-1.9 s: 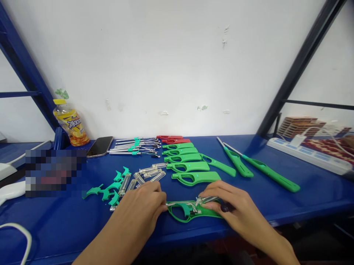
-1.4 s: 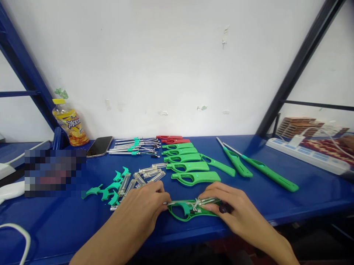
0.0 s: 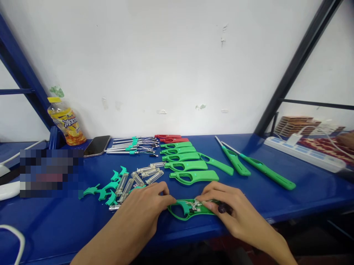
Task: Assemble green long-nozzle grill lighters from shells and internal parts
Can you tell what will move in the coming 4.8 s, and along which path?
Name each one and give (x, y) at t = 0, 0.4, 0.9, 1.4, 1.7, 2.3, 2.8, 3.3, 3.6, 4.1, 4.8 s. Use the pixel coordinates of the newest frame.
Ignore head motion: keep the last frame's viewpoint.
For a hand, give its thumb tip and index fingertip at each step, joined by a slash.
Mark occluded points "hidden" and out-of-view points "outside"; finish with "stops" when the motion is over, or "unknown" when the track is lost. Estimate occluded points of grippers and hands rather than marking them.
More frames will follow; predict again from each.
small red-handled screwdriver: (223, 208) (227, 212) (228, 213) (226, 213) (225, 213) (224, 211) (224, 211) (224, 211) (243, 201) (268, 187) (270, 195)
left hand: (158, 201)/(176, 206) (155, 201)/(172, 208) (157, 201)/(173, 207) (151, 205)/(184, 202) (146, 215)/(183, 205) (145, 221)/(182, 204) (149, 215)/(181, 203) (148, 216)/(183, 204) (149, 211)/(181, 203) (159, 203)/(177, 209) (158, 193)/(168, 202)
right hand: (206, 202)/(196, 207) (205, 205)/(200, 212) (206, 205)/(196, 205) (206, 205)/(194, 208) (206, 205)/(194, 208) (205, 204)/(197, 210) (205, 204)/(197, 210) (205, 203)/(198, 210) (217, 178)/(209, 175) (224, 169)/(215, 162) (234, 173)/(222, 159)

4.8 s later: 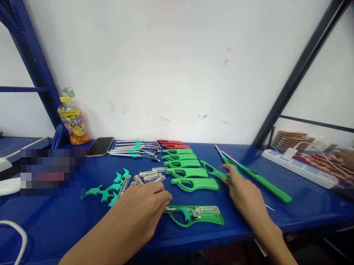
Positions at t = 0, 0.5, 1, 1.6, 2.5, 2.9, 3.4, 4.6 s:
green cover half-shell: (216, 172) (222, 172) (201, 199) (197, 212) (197, 207) (196, 213) stops
small red-handled screwdriver: (268, 206) (281, 217) (237, 213) (232, 222) (231, 213) (226, 217) (228, 215) (226, 213)
left hand: (162, 197)/(170, 207) (163, 197)/(171, 204) (165, 194)/(178, 175) (163, 204)/(170, 210) (165, 207)/(173, 207) (163, 208)/(172, 212) (163, 208)/(171, 215) (164, 207)/(168, 218)
right hand: (234, 182)/(222, 168) (238, 183)/(231, 169) (216, 203)/(210, 189) (205, 222)/(197, 202) (204, 215)/(201, 202) (201, 221)/(197, 207) (204, 209)/(200, 209) (203, 209)/(203, 213)

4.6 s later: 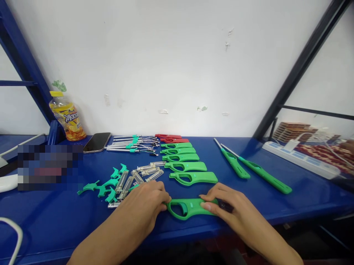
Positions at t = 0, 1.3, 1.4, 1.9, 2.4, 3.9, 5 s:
green lighter body with metal nozzle: (186, 210) (191, 204) (192, 203) (197, 209) (205, 210) (192, 207) (183, 206)
green cover half-shell: (193, 208) (200, 204) (201, 204) (206, 210) (212, 212) (202, 208) hidden
small red-handled screwdriver: (225, 205) (221, 204) (221, 203) (221, 204) (227, 204) (231, 214) (226, 213)
left hand: (162, 201)/(166, 212) (163, 193)/(171, 195) (164, 193)/(173, 191) (167, 195)/(181, 194) (165, 199)/(188, 194) (187, 211)/(186, 216) (176, 213)/(180, 201)
right hand: (201, 202)/(202, 206) (198, 213)/(200, 202) (198, 211)/(201, 201) (201, 218)/(210, 210) (209, 223)/(216, 213) (206, 212)/(203, 206) (200, 211)/(194, 197)

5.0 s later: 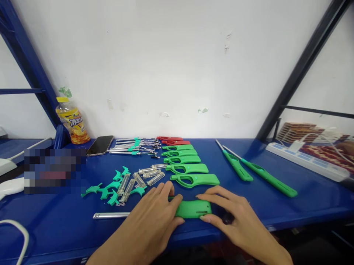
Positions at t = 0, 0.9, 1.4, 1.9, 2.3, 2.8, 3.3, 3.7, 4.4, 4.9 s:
green lighter body with metal nozzle: (184, 209) (173, 210) (173, 210) (173, 210) (172, 210) (172, 210) (180, 209) stops
small red-handled screwdriver: (228, 217) (227, 216) (226, 217) (226, 217) (226, 217) (226, 218) (250, 176) (229, 161) (203, 162) (204, 163)
left hand: (178, 216)/(181, 204) (118, 173)/(122, 179) (118, 181)/(122, 187) unknown
right hand: (202, 214)/(195, 200) (203, 208)/(196, 201) (204, 209)/(198, 201) (203, 208)/(197, 201) (204, 209)/(197, 202) (204, 208)/(197, 200) (249, 171)/(226, 174) (220, 143)/(217, 139) (205, 146)/(206, 142) (201, 148)/(207, 147)

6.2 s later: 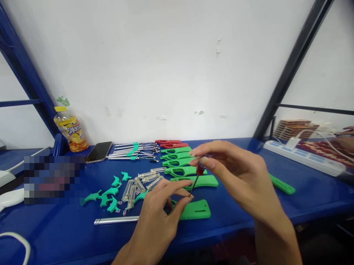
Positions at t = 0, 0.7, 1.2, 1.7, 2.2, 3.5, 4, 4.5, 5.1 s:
green lighter body with metal nozzle: (185, 211) (162, 213) (157, 217) (149, 216) (150, 213) stops
small red-handled screwdriver: (200, 171) (218, 181) (208, 182) (193, 183) (197, 182) stops
left hand: (188, 194)/(194, 183) (203, 203)/(211, 190) (196, 218)/(202, 203) (188, 214)/(191, 204) (189, 206)/(192, 200) stops
right hand: (202, 158)/(194, 156) (216, 171)/(213, 176) (200, 178)/(201, 179) (184, 170)/(191, 176) (194, 165)/(191, 180) (187, 177)/(205, 172) (190, 174)/(201, 173) (193, 166)/(195, 175) (190, 165)/(194, 174)

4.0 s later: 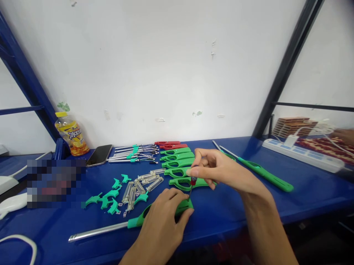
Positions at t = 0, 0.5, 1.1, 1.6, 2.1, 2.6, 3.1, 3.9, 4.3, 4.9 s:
right hand: (185, 175)/(198, 173) (188, 166)/(192, 175) (186, 165)/(191, 174) (191, 160)/(186, 180) (189, 168)/(184, 178) (185, 172)/(187, 173) (183, 172)/(203, 173) (183, 175)/(203, 179) (182, 169)/(186, 172) (187, 170)/(192, 179)

